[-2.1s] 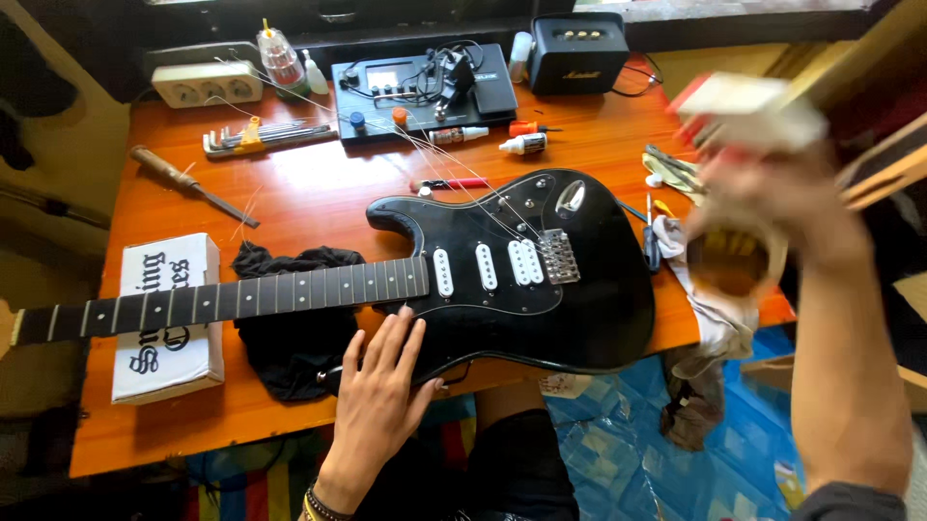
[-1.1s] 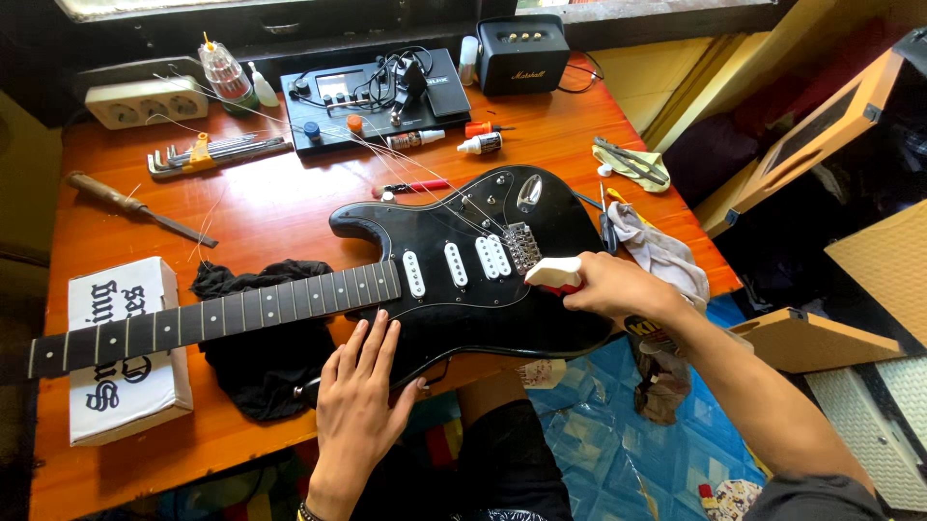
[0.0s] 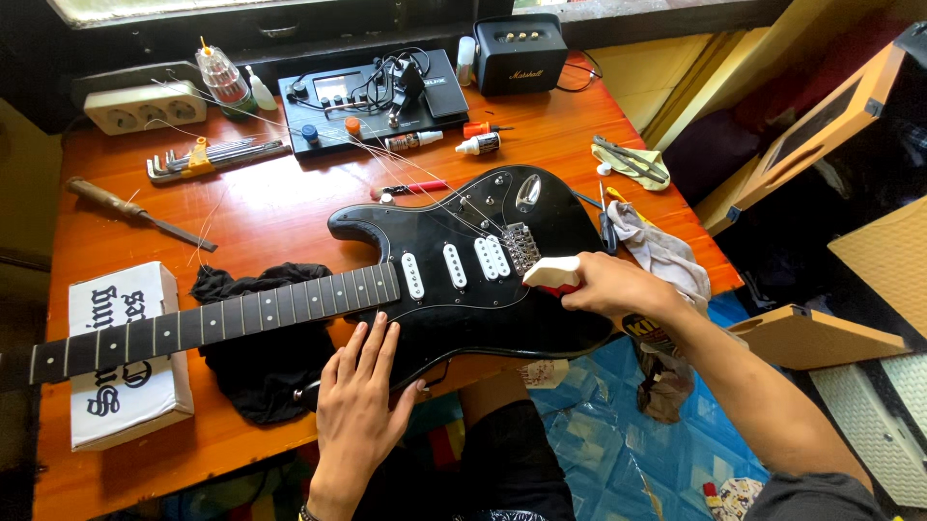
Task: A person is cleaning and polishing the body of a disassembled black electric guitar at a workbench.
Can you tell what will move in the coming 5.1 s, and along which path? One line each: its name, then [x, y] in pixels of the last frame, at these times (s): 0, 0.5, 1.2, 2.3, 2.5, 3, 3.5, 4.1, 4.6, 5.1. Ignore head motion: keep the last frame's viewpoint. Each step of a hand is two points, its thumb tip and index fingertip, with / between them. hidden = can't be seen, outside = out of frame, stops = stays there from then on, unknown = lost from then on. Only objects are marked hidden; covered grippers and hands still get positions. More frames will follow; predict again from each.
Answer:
right hand: [569, 304]/[582, 294] [571, 303]/[578, 292] [564, 305]/[573, 292] [562, 303]/[575, 283] [564, 302]/[572, 287] [564, 307]/[563, 291] [538, 324]/[541, 307] stops

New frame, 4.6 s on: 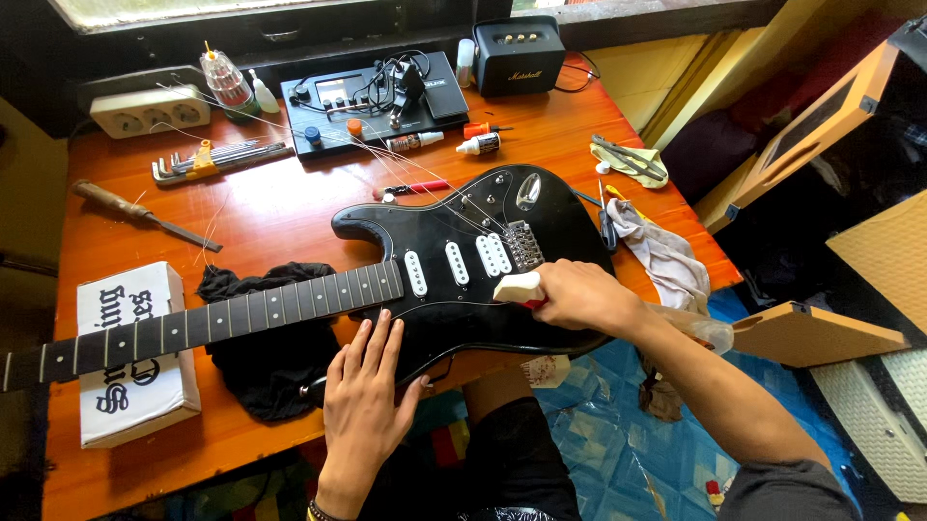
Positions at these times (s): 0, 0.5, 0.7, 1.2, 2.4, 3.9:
clear spray bottle with white and red trigger: [620, 310] [619, 310] [619, 309] [588, 302] [578, 299] [505, 303]
left hand: [423, 376]/[400, 321] [423, 376]/[399, 321] [422, 377]/[399, 322] [421, 376]/[399, 322] [421, 376]/[397, 322] [413, 380]/[364, 343]
right hand: [540, 314]/[541, 299] [540, 316]/[539, 299] [539, 315]/[536, 297] [516, 308]/[517, 287] [502, 308]/[509, 295] [427, 321]/[433, 299]

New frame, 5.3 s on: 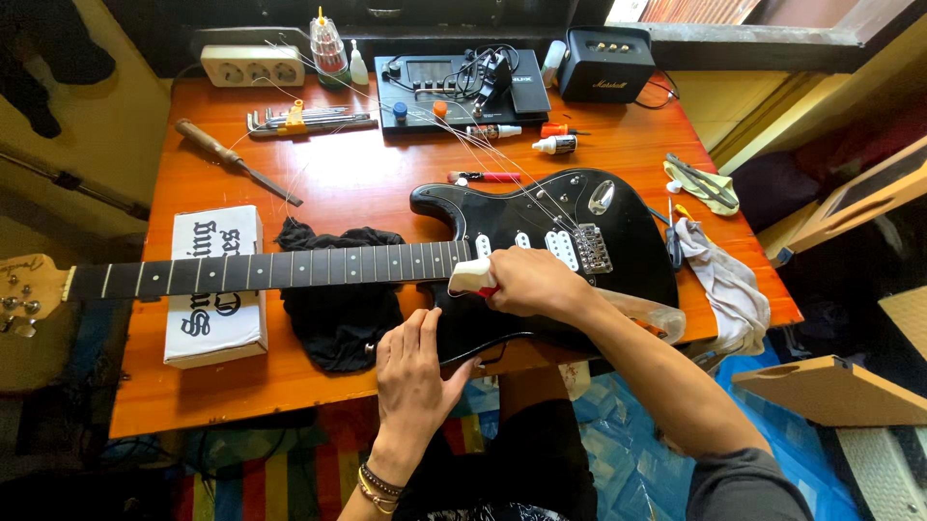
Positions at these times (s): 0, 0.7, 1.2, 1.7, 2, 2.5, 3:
clear spray bottle with white and red trigger: [574, 298] [575, 293] [586, 262] [581, 252] stops
right hand: [494, 302]/[501, 286] [495, 298]/[503, 272] [508, 251]/[526, 245] [489, 251]/[505, 247] [487, 252]/[506, 245] [491, 252]/[507, 244] [498, 249]/[504, 242]

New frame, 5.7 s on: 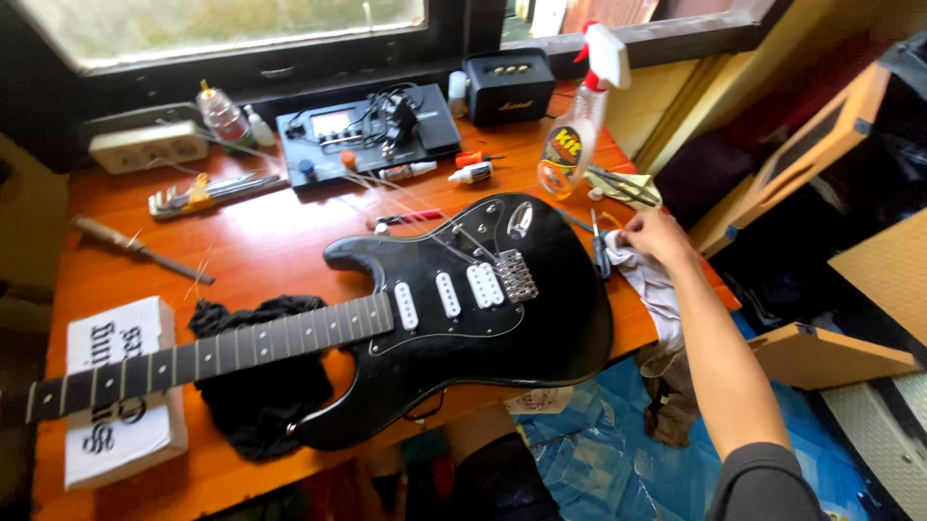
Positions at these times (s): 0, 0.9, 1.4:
small yellow-handled brush: [614, 221] [535, 305] [538, 304]
right hand: [617, 235]/[622, 228] [553, 306]/[546, 295] [555, 303]/[547, 295]

